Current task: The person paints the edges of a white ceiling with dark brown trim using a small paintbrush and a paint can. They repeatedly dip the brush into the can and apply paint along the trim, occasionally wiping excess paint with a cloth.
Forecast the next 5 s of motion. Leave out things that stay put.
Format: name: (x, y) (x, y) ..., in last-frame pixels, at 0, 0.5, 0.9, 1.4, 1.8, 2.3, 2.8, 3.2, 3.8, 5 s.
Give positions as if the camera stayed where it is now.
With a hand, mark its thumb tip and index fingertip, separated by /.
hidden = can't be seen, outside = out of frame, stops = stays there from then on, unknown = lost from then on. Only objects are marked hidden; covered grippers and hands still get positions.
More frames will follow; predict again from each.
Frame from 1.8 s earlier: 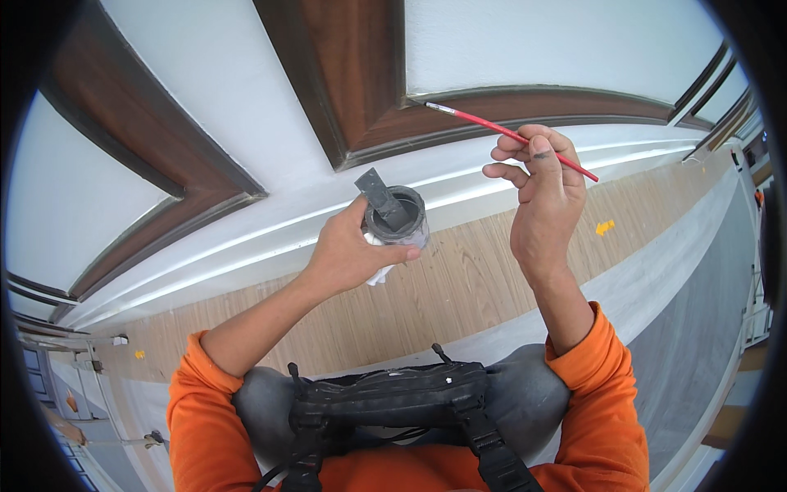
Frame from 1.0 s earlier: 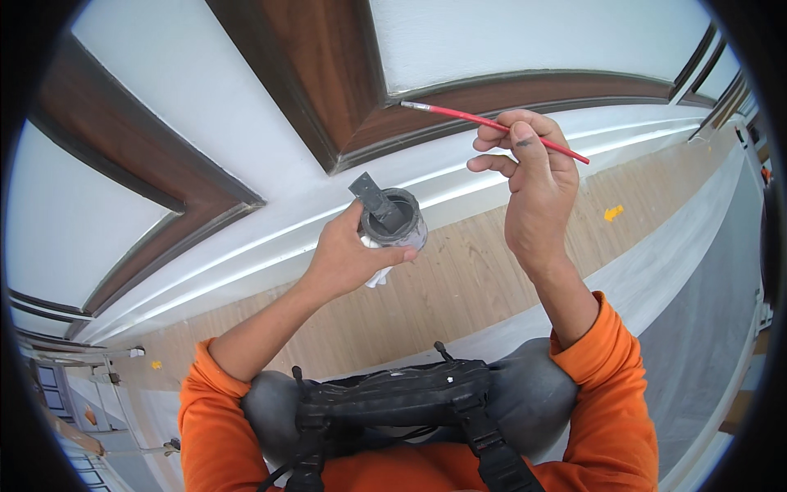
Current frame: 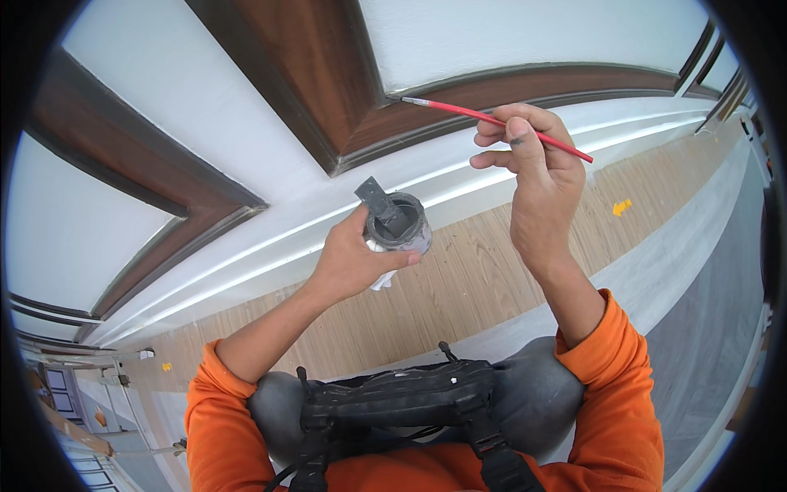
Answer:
small red paintbrush: (494, 121) (501, 121) (495, 124) (490, 120) (488, 123) (487, 126) (476, 137) (472, 148) (522, 129) (501, 132)
right hand: (516, 118)/(497, 109) (521, 122)/(503, 113) (520, 123)/(503, 113) (509, 123)/(493, 111) (506, 126)/(492, 114) (505, 128)/(494, 117) (486, 141)/(475, 130) (478, 149)/(469, 138) (528, 131)/(522, 119) (504, 141)/(496, 131)

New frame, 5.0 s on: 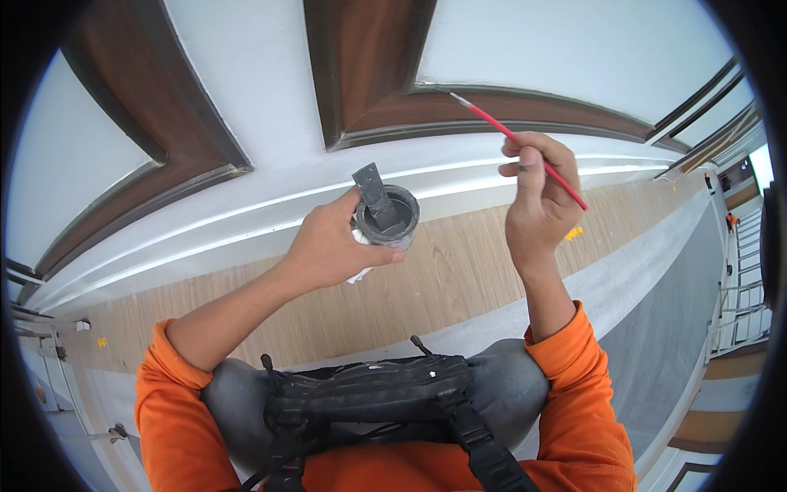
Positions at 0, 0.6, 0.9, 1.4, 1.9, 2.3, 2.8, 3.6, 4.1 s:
small red paintbrush: (520, 143) (512, 190) (470, 214) (478, 179) (473, 156) (504, 128) (527, 132) (528, 133) (539, 146)
small paint can with stirrer and white cloth: (386, 216) (392, 215) (401, 221) (392, 202) (387, 182) (388, 183) (385, 191) (387, 197) (381, 200)
left hand: (395, 258)/(380, 211) (397, 253)/(381, 201) (397, 260)/(382, 206) (402, 245)/(378, 194) (405, 224)/(379, 177) (406, 223)/(380, 178) (403, 231)/(378, 183) (404, 237)/(381, 190) (393, 240)/(376, 192)
right hand: (521, 151)/(516, 141) (532, 176)/(517, 179) (464, 204)/(461, 210) (517, 160)/(496, 165) (512, 154)/(497, 155) (544, 145)/(528, 134) (550, 145)/(537, 132) (556, 144)/(543, 131) (550, 153)/(540, 141)

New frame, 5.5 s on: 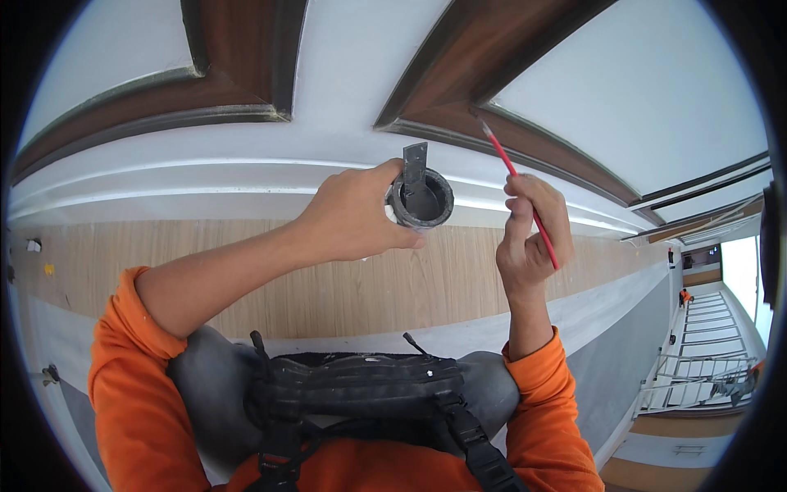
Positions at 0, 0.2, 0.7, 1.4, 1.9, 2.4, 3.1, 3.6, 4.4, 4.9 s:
small red paintbrush: (520, 186) (535, 183) (501, 184) (492, 184) (517, 185) (556, 193) (535, 192) (467, 180) (449, 190) (484, 168)
small paint can with stirrer and white cloth: (421, 199) (421, 203) (420, 204) (405, 205) (400, 200) (403, 200) (377, 211) (375, 232) (364, 226) (368, 223)
left hand: (415, 243)/(403, 184) (414, 247)/(402, 189) (416, 252)/(400, 192) (405, 252)/(388, 192) (408, 244)/(390, 191) (408, 242)/(395, 189) (376, 248)/(366, 197) (366, 269)/(368, 208) (361, 268)/(373, 202) (365, 266)/(373, 201)
right hand: (520, 196)/(519, 182) (525, 198)/(526, 182) (495, 196)/(491, 178) (489, 192)/(489, 176) (515, 193)/(519, 180) (545, 197)/(550, 184) (568, 193)/(544, 193) (452, 176)/(463, 147) (457, 158)/(447, 147) (465, 160)/(458, 164)

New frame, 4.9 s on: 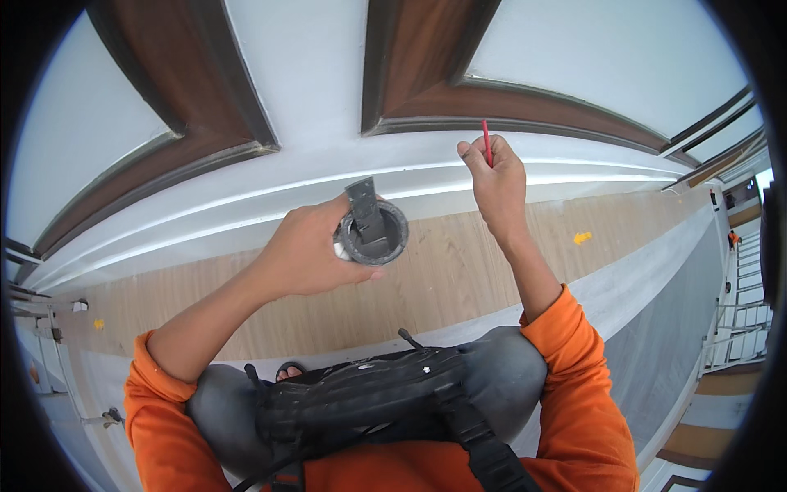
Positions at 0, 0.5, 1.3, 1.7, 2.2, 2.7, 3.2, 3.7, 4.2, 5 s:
small red paintbrush: (488, 148) (485, 165) (458, 210) (467, 183) (442, 155) (471, 141) (466, 137) (470, 142) (464, 141) (477, 143)
small paint can with stirrer and white cloth: (373, 232) (365, 219) (387, 224) (376, 209) (367, 178) (369, 180) (371, 185) (367, 190) stops
left hand: (377, 275)/(374, 209) (368, 258)/(351, 209) (380, 261)/(364, 212) (378, 250)/(355, 201) (383, 216)/(356, 176) (384, 216)/(358, 176) (385, 224)/(357, 182) (384, 230)/(359, 183) stops
right hand: (465, 144)/(461, 149) (529, 135)/(487, 164) (454, 196)/(456, 207) (497, 150)/(476, 172) (496, 153)/(477, 155) (498, 142)/(481, 138) (496, 139)/(478, 137) (492, 136)/(474, 135) (489, 136)/(471, 135) (487, 141)/(475, 138)

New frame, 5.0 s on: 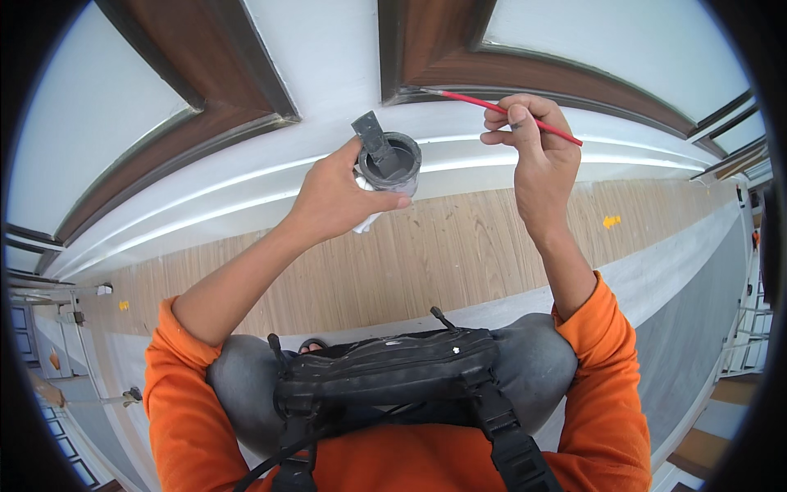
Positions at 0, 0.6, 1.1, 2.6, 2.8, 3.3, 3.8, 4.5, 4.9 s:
small red paintbrush: (500, 109) (485, 115) (491, 114) (486, 114) (481, 115) (493, 113) (527, 113) (517, 111) (517, 111)
right hand: (510, 107)/(498, 104) (497, 115)/(486, 111) (500, 115)/(491, 111) (486, 114)/(477, 109) (483, 114)/(474, 112) (498, 112)/(487, 107) (529, 107)/(522, 102) (511, 112)/(504, 103) (512, 106)/(508, 102)

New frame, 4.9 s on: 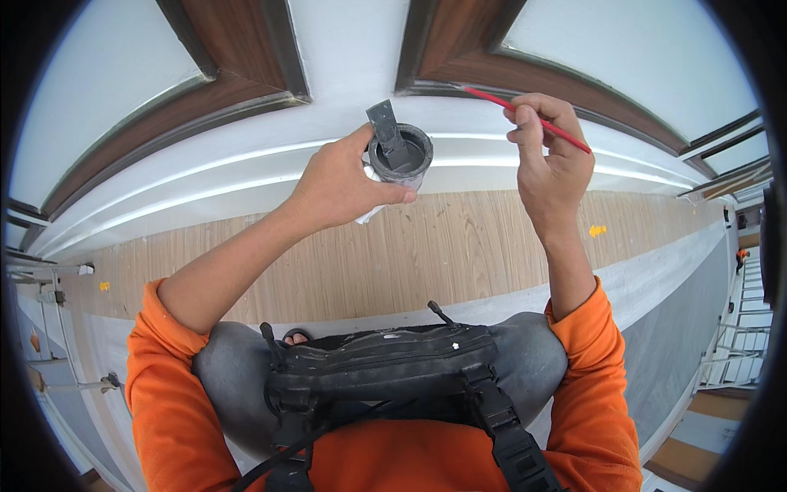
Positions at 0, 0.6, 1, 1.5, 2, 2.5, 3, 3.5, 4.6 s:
small red paintbrush: (525, 113) (554, 114) (556, 114) (490, 102) (518, 93) (512, 101) (487, 145) (486, 145) (483, 139)
small paint can with stirrer and white cloth: (400, 155) (399, 154) (399, 154) (392, 158) (388, 159) (383, 159) (399, 167) (398, 165) (389, 136)
left hand: (409, 198)/(385, 153) (410, 198)/(384, 151) (410, 197)/(387, 151) (403, 200)/(377, 155) (402, 199)/(376, 153) (394, 200)/(374, 155) (399, 208)/(378, 156) (400, 207)/(378, 155) (402, 173)/(373, 137)
right hand: (521, 108)/(517, 104) (545, 110)/(539, 104) (552, 111)/(550, 107) (489, 103)/(485, 95) (511, 101)/(510, 90) (513, 104)/(511, 95) (493, 126)/(481, 140) (504, 125)/(489, 135) (507, 142)/(492, 134)

